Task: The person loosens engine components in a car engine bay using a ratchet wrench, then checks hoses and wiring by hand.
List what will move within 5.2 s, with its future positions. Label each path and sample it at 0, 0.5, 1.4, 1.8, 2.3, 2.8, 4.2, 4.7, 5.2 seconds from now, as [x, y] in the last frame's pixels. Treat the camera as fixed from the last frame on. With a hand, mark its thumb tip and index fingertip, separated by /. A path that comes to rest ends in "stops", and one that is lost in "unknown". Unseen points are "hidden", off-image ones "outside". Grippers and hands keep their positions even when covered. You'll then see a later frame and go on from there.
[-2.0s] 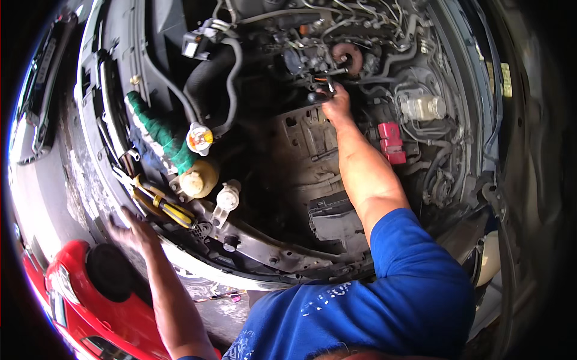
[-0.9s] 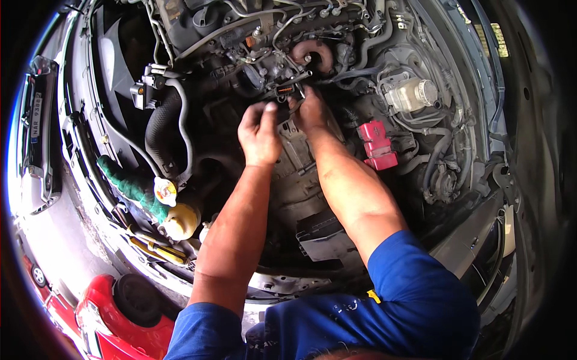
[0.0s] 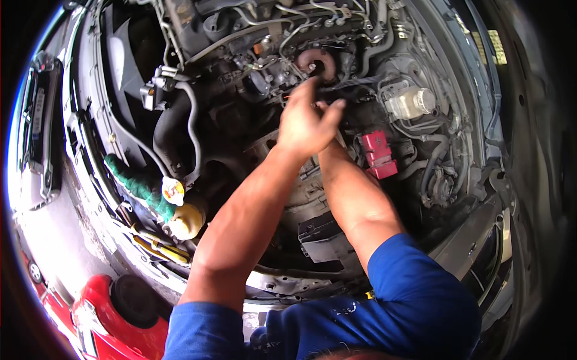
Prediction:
chrome ratchet wrench with dark grip: [322, 102] [302, 117] [299, 126] [301, 124] [302, 123] [301, 124] [289, 131] stops
left hand: [337, 104]/[313, 79] [263, 214]/[248, 194] [279, 153]/[279, 149] [280, 150]/[280, 146] [279, 151]/[279, 144] [279, 152]/[279, 147] [278, 152]/[270, 143] stops
right hand: [310, 99]/[310, 91] [313, 98]/[320, 86] [315, 82]/[318, 81] [317, 79]/[317, 78] [319, 78]/[319, 80] [318, 75]/[317, 80] [308, 80]/[310, 77] stops

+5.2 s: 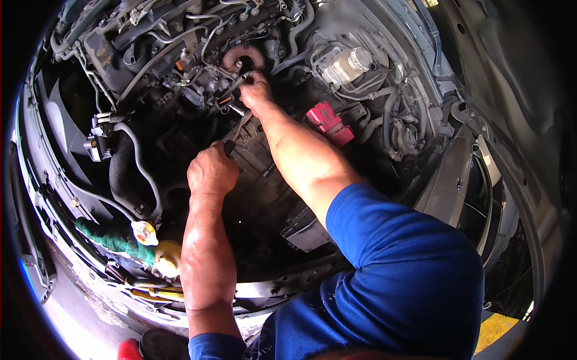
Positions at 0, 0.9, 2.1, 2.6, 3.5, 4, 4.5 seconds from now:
chrome ratchet wrench with dark grip: [234, 137] [245, 128] [251, 120] [246, 117] [290, 80] [249, 118] [283, 86]
left hand: [229, 159]/[221, 153] [230, 156]/[228, 151] [249, 154]/[241, 138] [233, 153]/[220, 144] [247, 166]/[247, 164] unknown
right hand: [242, 80]/[241, 78] [252, 77]/[250, 73] [257, 107]/[258, 91] [256, 96]/[258, 76] [264, 88]/[263, 79] [254, 96]/[256, 74] [268, 85]/[268, 73]

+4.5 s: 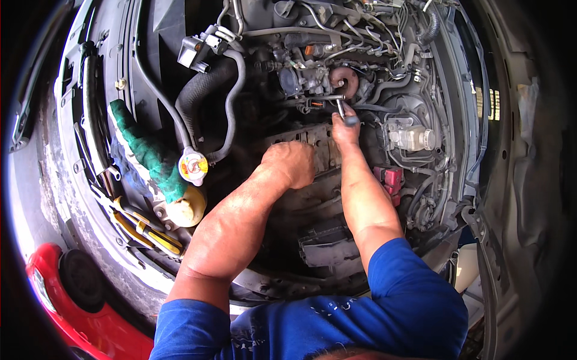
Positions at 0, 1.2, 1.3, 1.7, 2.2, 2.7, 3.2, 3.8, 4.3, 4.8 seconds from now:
chrome ratchet wrench with dark grip: [349, 120] [345, 115] [362, 113] [310, 124] [338, 118] [352, 116] [359, 115] [332, 118] [351, 105] [342, 108]
right hand: [339, 112]/[344, 102] [328, 109]/[337, 97] [327, 109]/[330, 100] [325, 113]/[335, 99] [332, 110]/[338, 97] [329, 110]/[334, 99] [330, 105]/[333, 98] [324, 106]/[333, 98] [318, 105]/[319, 100] [319, 112]/[317, 107]

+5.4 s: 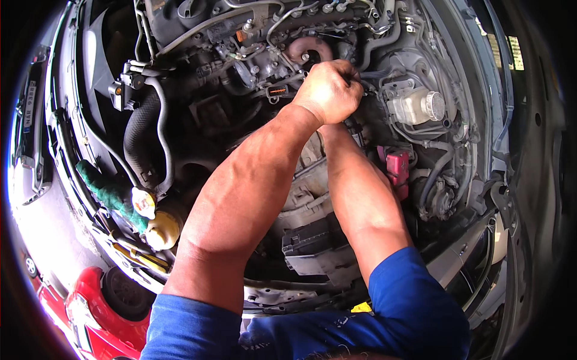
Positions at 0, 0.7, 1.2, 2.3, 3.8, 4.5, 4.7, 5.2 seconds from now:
chrome ratchet wrench with dark grip: [357, 77] [310, 106] [323, 92] [260, 78] [293, 58] [289, 84] [322, 91] [299, 55]
left hand: [349, 84]/[352, 81] [290, 122]/[286, 117] [335, 125]/[312, 105] [255, 107]/[234, 89] [295, 148]/[276, 126] [228, 110]/[229, 110] [240, 109]/[243, 110] [282, 127]/[268, 122]
right hand: [322, 105]/[314, 98] [318, 90]/[332, 71] [292, 53]/[291, 44] [276, 40]/[271, 53] [296, 65]/[292, 46] [285, 42]/[286, 47] [280, 55]/[288, 54] [297, 64]/[292, 47]

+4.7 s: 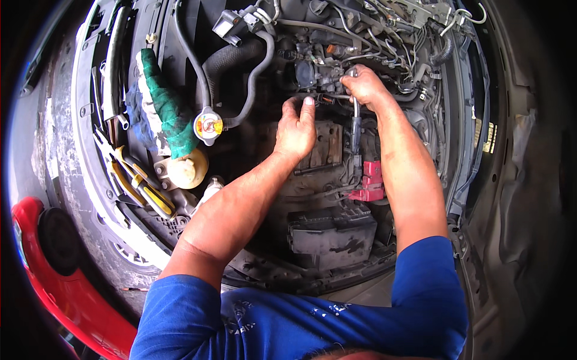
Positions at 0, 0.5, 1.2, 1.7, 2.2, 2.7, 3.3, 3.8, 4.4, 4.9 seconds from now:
chrome ratchet wrench with dark grip: [356, 115] [349, 83] [321, 75] [358, 112] [344, 80] [332, 104] [350, 115] [363, 114] [340, 96] [363, 111]
left hand: [307, 99]/[296, 101] [329, 126]/[310, 120] [311, 93]/[298, 79] [325, 151]/[314, 132] [326, 153]/[315, 133] [333, 125]/[319, 115] [353, 162]/[332, 138] [356, 139]/[332, 128] [342, 123]/[328, 109] [366, 142]/[345, 128]
right hand: [341, 77]/[344, 79] [346, 89]/[346, 75] [345, 59]/[338, 66] [341, 83]/[343, 78] [343, 87]/[349, 74] [335, 68]/[332, 73] [339, 76]/[341, 80] [337, 82]/[338, 80] [336, 70]/[334, 74] [336, 81]/[342, 78]

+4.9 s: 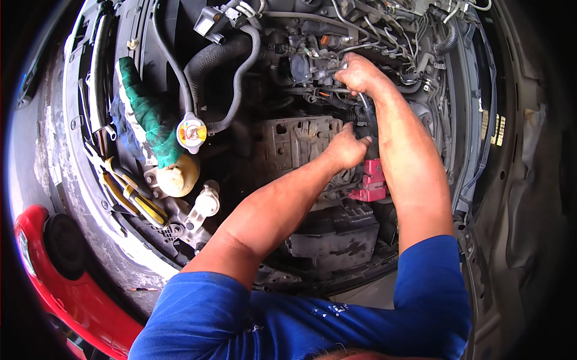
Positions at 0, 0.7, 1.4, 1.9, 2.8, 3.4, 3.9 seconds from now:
chrome ratchet wrench with dark grip: [367, 106] [359, 107] [346, 106] [339, 105] [339, 92] [337, 90] [334, 136]
left hand: [370, 139]/[349, 124] [369, 114]/[369, 114] [356, 126]/[346, 121] [345, 132]/[329, 117] [329, 138]/[327, 89] [322, 138]/[326, 85] [250, 217]/[250, 185]
right hand: [338, 75]/[344, 71] [336, 71]/[339, 77] [334, 66]/[335, 73] [331, 64]/[332, 71] [339, 80]/[326, 85] [338, 78]/[326, 82] [327, 132]/[324, 135]

